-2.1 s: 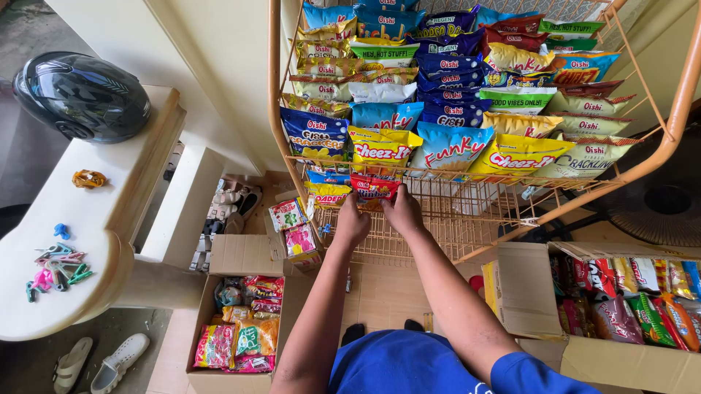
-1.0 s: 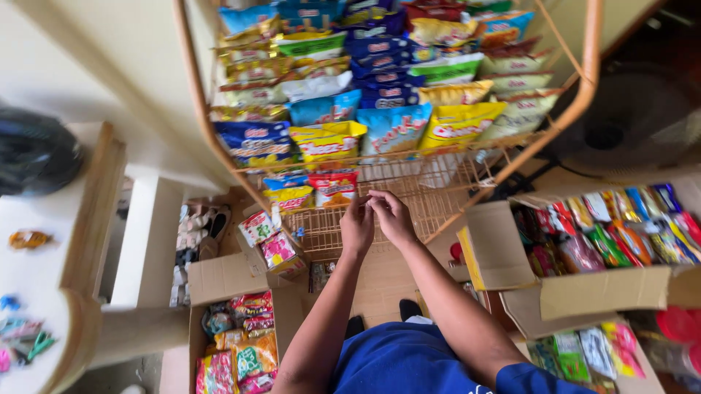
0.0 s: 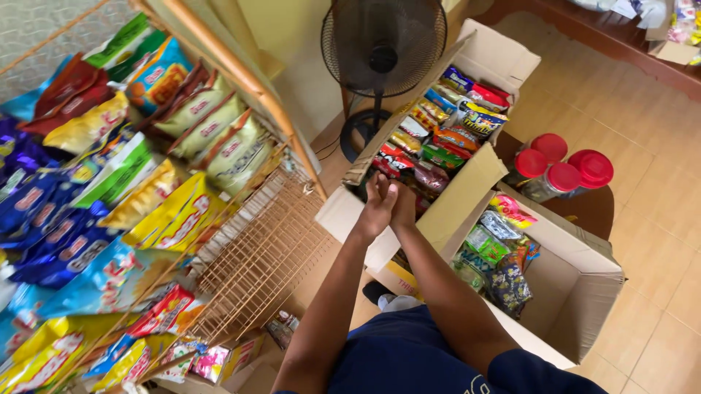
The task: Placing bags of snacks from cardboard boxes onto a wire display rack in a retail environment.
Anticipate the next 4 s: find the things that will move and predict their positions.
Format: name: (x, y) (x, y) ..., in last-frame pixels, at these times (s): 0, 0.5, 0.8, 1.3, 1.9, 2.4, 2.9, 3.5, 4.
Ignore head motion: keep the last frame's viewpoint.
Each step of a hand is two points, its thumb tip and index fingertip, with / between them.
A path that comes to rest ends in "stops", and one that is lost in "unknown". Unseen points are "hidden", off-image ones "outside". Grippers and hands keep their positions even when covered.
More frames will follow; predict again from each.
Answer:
red Chippy snack bag: hidden hidden (392, 175) (396, 177) (402, 172) (389, 187) (342, 235) (251, 320) (224, 339)
left hand: (393, 187)/(379, 174) (393, 175)/(386, 167) (392, 177)/(388, 167) (382, 164)/(379, 168) (389, 161)/(388, 161) (370, 177)/(375, 177) (320, 229)/(328, 225) (224, 323)/(236, 315) (196, 350)/(205, 335)
right hand: (381, 182)/(382, 188) (393, 183)/(393, 178) (391, 184)/(390, 181) (404, 157)/(414, 166) (416, 147)/(407, 153) (409, 158)/(397, 164) (355, 206)/(347, 213) (249, 292)/(248, 295) (231, 342)/(240, 328)

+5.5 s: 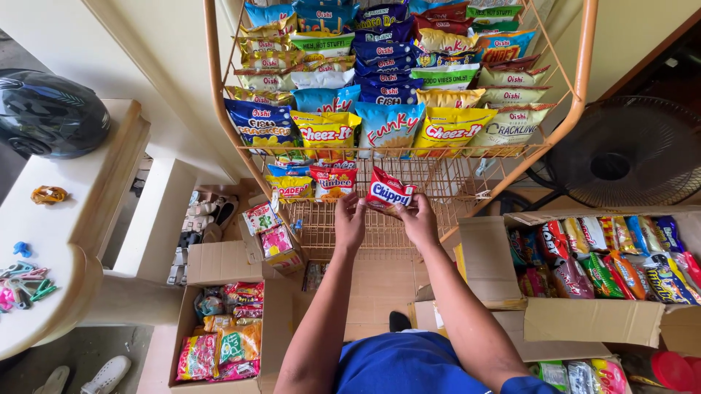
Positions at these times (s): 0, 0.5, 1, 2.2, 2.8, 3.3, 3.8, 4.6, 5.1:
red Chippy snack bag: (389, 194) (388, 200) (374, 220) (371, 262) (383, 270) (367, 260) (378, 235) (388, 191) (382, 112)
left hand: (362, 199)/(355, 193) (370, 208)/(362, 197) (359, 219)/(357, 219) (361, 264)/(360, 257) (365, 271)/(370, 267) (352, 259)/(355, 255) (374, 242)/(364, 224) (383, 198)/(375, 193) (388, 189)/(378, 175)
right hand: (397, 204)/(405, 200) (396, 209)/(400, 203) (388, 219)/(388, 214) (387, 255)/(385, 252) (398, 259)/(394, 262) (380, 256)/(378, 255) (384, 238)/(394, 215) (394, 191)/(400, 186) (395, 113)/(390, 107)

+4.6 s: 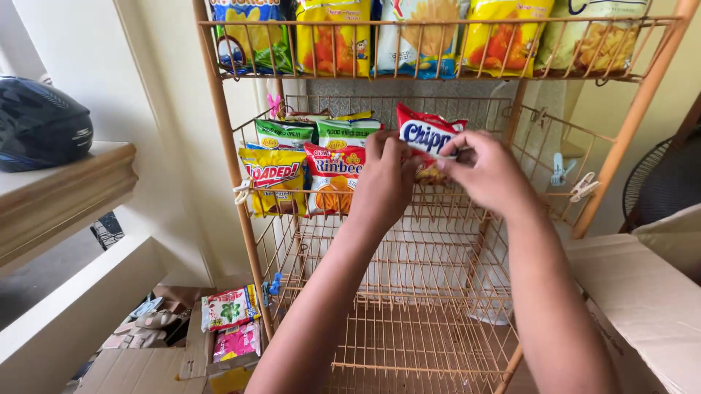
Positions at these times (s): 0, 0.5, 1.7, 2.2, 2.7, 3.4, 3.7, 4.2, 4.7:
red Chippy snack bag: (428, 142) (406, 138) (387, 133) (390, 143) (389, 141) (378, 131) (378, 131) hidden hidden
left hand: (419, 159)/(405, 148) (425, 171)/(406, 165) (407, 189)/(389, 158) (407, 194)/(390, 156) (408, 192)/(390, 155) (417, 175)/(403, 182) (408, 174)/(405, 152) (690, 128)/(629, 97) outside
right hand: (437, 162)/(447, 155) (422, 141)/(416, 136) (399, 148)/(398, 141) (401, 162)/(399, 145) (395, 162)/(389, 136) (396, 169)/(401, 151) (394, 169)/(406, 141) outside/(666, 39) unknown

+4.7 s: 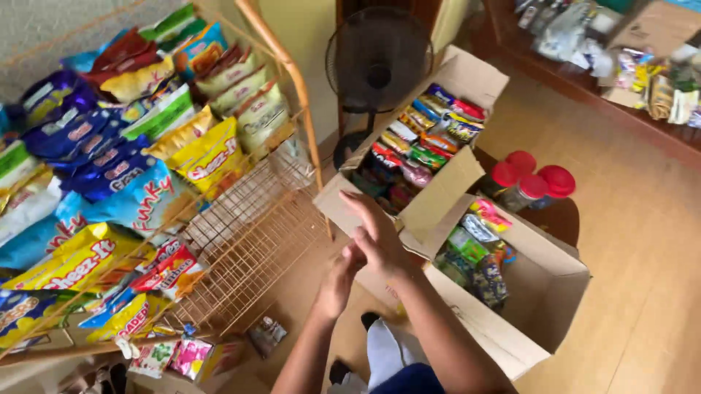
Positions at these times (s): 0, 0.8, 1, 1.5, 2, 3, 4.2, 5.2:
maroon Funky snack bag: (416, 173) (409, 162) (410, 169) (411, 167) (409, 162) (372, 182) (247, 317) (272, 283)
left hand: (342, 244)/(363, 227) (398, 171)/(395, 161) (398, 169)/(394, 155) (405, 154)/(396, 140) (403, 130)/(402, 133) (349, 162)/(359, 163) (187, 329)/(199, 324) (226, 287)/(224, 287)
right hand: (357, 226)/(347, 187) (424, 164)/(428, 153) (424, 161)/(428, 146) (430, 158)/(430, 146) (432, 138)/(418, 139) (390, 154)/(375, 162) (229, 330)/(229, 315) (277, 291)/(281, 283)

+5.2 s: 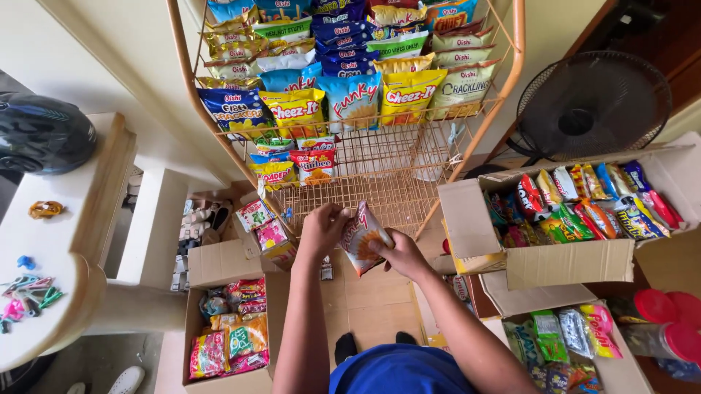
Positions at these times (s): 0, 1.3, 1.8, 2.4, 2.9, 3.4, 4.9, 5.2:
maroon Funky snack bag: (366, 238) (361, 245) (362, 239) (357, 239) (348, 237) (364, 224) (351, 164) (357, 164)
left hand: (347, 212)/(343, 212) (342, 217)/(348, 220) (346, 225)/(350, 222) (325, 229)/(340, 231) (327, 230)/(341, 231) (345, 227)/(356, 228) (344, 177)/(332, 166) (347, 170)/(334, 156)
right hand: (371, 243)/(373, 241) (363, 246)/(361, 232) (367, 237)/(365, 230) (367, 234)/(360, 231) (368, 228)/(367, 224) (371, 227)/(372, 219) (369, 162)/(367, 158) (365, 173)/(364, 152)

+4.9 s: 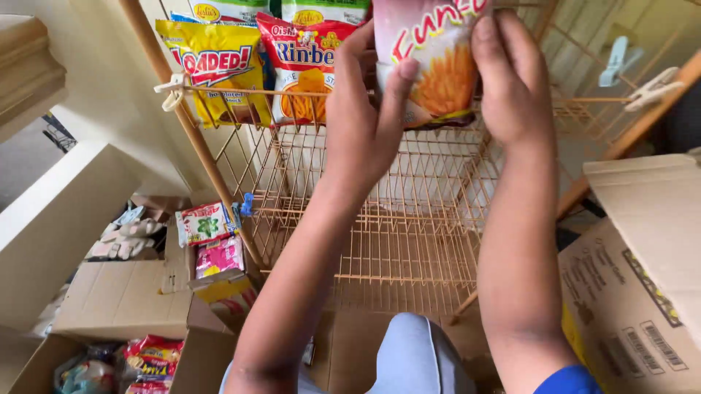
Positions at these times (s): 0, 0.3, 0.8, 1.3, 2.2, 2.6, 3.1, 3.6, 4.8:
maroon Funky snack bag: (429, 57) (446, 60) (450, 28) (420, 33) (404, 33) (407, 29) (403, 22) (410, 34) hidden
left hand: (408, 80)/(380, 52) (421, 60)/(391, 19) (411, 58)/(405, 24) (415, 87)/(415, 41) (416, 104)/(410, 68) (415, 101)/(401, 61) (413, 94)/(404, 60) (422, 89)/(413, 73) (412, 109)/(415, 90)
right hand: (485, 42)/(469, 62) (460, 90)/(467, 38) (453, 55)/(456, 19) (426, 56)/(428, 36) (399, 75)/(391, 68) (397, 76)/(386, 63) (406, 69)/(403, 68) (438, 86)/(436, 71) (455, 118)/(447, 83)

